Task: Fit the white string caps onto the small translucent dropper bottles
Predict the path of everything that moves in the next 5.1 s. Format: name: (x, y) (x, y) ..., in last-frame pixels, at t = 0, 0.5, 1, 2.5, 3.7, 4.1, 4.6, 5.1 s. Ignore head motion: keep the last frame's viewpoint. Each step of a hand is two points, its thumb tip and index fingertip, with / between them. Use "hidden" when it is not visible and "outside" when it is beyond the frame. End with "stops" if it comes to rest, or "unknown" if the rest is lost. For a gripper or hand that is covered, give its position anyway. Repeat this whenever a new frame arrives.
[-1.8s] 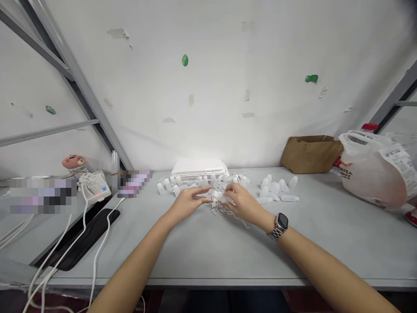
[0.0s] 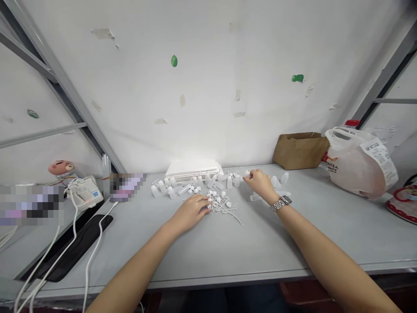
small translucent dropper bottle: hidden hidden hidden hidden (235, 187) (227, 195) (225, 194) (217, 195)
white string cap: hidden hidden hidden hidden hidden (210, 205) (207, 194) (210, 194)
left hand: (210, 210)/(214, 204) (210, 209)/(214, 204) (210, 209)/(213, 204) (210, 210)/(213, 204) (209, 204)/(208, 203) (210, 210)/(214, 207) (206, 195)/(208, 193) (209, 194)/(210, 191)
right hand: (247, 177)/(249, 180) (247, 181)/(250, 184) (245, 179)/(249, 183) (246, 177)/(247, 175) (234, 190)/(233, 188) (228, 198)/(226, 194) (226, 197)/(223, 191) (221, 200)/(217, 192)

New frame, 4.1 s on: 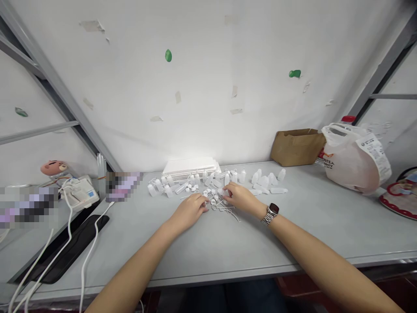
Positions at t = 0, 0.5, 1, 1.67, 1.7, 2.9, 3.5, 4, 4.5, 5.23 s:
small translucent dropper bottle: (225, 192) (223, 191) (215, 193) (214, 193) (214, 193) (212, 194) (212, 195) (212, 196) (211, 198) (209, 194)
white string cap: (208, 203) (204, 193) (207, 192) (207, 191) (207, 191) (206, 193) (206, 193) (206, 195) (205, 193) (204, 188)
left hand: (208, 208)/(211, 205) (203, 193)/(205, 191) (206, 192)/(207, 189) (204, 191)/(206, 188) (204, 191)/(206, 188) (209, 196)/(210, 191) (209, 196)/(210, 191) (211, 198)/(212, 195) (209, 194)/(211, 192) (204, 188)/(207, 188)
right hand: (225, 196)/(223, 192) (224, 195)/(221, 189) (218, 198)/(215, 190) (217, 198)/(214, 192) (217, 198)/(213, 192) (214, 201)/(210, 194) (215, 200)/(210, 193) (214, 202)/(210, 196) (210, 203)/(211, 208) (210, 199)/(211, 201)

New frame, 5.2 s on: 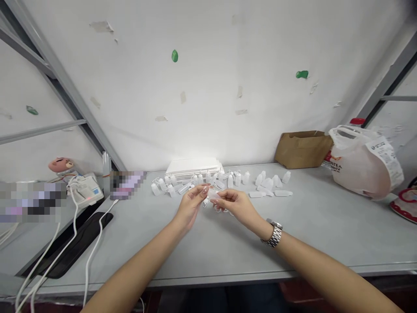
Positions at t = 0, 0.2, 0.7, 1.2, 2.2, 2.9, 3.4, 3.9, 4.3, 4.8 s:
small translucent dropper bottle: (213, 195) (214, 197) (212, 199) (212, 199) (215, 191) (213, 193) (215, 189) (214, 195) (217, 190) (219, 187)
white string cap: (208, 189) (208, 190) (206, 191) (208, 193) (201, 191) (208, 199) (203, 190) (208, 191) (202, 188) (205, 200)
left hand: (207, 189)/(211, 189) (208, 190)/(212, 192) (206, 190)/(213, 192) (206, 189)/(211, 189) (203, 188)/(206, 191) (200, 201)/(210, 205) (204, 188)/(210, 189) (207, 190)/(210, 190) (201, 186)/(205, 188) (207, 201)/(206, 200)
right hand: (213, 200)/(215, 201) (214, 202)/(215, 205) (217, 202)/(213, 209) (215, 200)/(211, 205) (219, 197)/(215, 200) (218, 197)/(215, 203) (219, 194)/(216, 198) (215, 199)/(213, 204) (222, 191)/(217, 198) (225, 188)/(218, 194)

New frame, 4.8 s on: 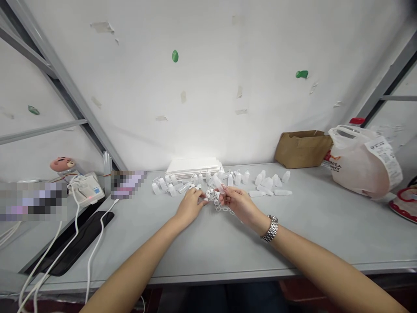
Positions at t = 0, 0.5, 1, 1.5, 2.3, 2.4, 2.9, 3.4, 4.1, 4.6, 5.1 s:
small translucent dropper bottle: (220, 186) (219, 185) (216, 190) (214, 194) stops
white string cap: hidden (203, 195) (200, 184) (205, 190) (206, 188) (205, 188) (206, 189) (207, 188) (206, 189) (208, 192) (208, 192)
left hand: (208, 200)/(207, 199) (205, 195)/(203, 194) (202, 186)/(202, 180) (206, 192)/(208, 187) (206, 188)/(207, 186) (207, 188)/(208, 186) (206, 188)/(207, 187) (207, 189)/(208, 187) (206, 189)/(208, 187) stops
right hand: (225, 187)/(219, 193) (225, 188)/(220, 195) (217, 194)/(216, 197) (216, 198)/(215, 198) (215, 199)/(216, 201) (217, 198)/(216, 205) (215, 199)/(215, 201) (220, 190)/(216, 203) (220, 189)/(215, 205) (217, 196)/(215, 208) (215, 199)/(216, 204)

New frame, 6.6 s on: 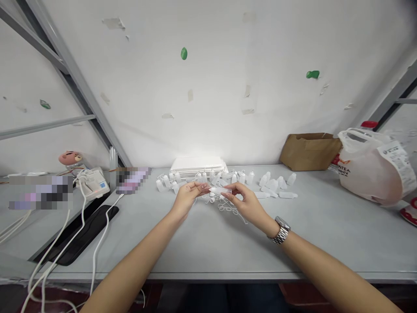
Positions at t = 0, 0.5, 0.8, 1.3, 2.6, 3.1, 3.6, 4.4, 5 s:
small translucent dropper bottle: (219, 190) (220, 190) (220, 190) (219, 191) (219, 192) (245, 169) (254, 179) (259, 181) (259, 183)
white string cap: (211, 190) (212, 188) (211, 188) (211, 191) (211, 192) (241, 163) (253, 174) (259, 177) (260, 178)
left hand: (207, 184)/(208, 186) (207, 184)/(209, 185) (207, 184)/(209, 186) (209, 187)/(209, 188) (210, 185)/(207, 194) (204, 190)/(204, 194) (214, 201)/(214, 197) (216, 202)/(214, 202) (217, 203)/(216, 200)
right hand: (225, 193)/(224, 190) (225, 193)/(225, 190) (225, 193)/(224, 191) (225, 195)/(225, 193) (223, 195)/(224, 196) (242, 174)/(244, 174) (252, 184)/(256, 187) (253, 184)/(259, 188) (267, 188)/(268, 190)

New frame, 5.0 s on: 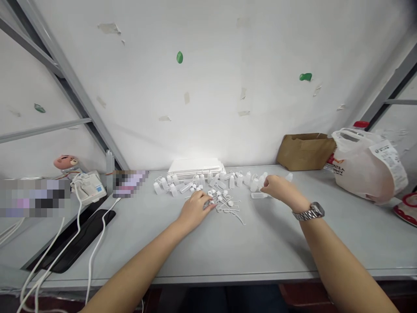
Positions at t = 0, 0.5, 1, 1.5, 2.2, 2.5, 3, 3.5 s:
small translucent dropper bottle: (259, 196) (250, 195) (231, 191) (228, 205) (222, 190) (220, 192) stops
white string cap: hidden hidden hidden (217, 205) (210, 193) stops
left hand: (214, 204)/(214, 201) (209, 204)/(212, 205) (200, 197)/(205, 195) (220, 209)/(221, 207) (212, 192)/(210, 195) (210, 191)/(208, 194) (210, 192)/(209, 190) (212, 194)/(212, 186)
right hand: (264, 189)/(265, 190) (254, 198)/(252, 196) (228, 191)/(232, 191) (228, 203)/(232, 203) (226, 191)/(225, 189) (223, 194)/(223, 192) (222, 195)/(224, 194) (220, 198)/(223, 196)

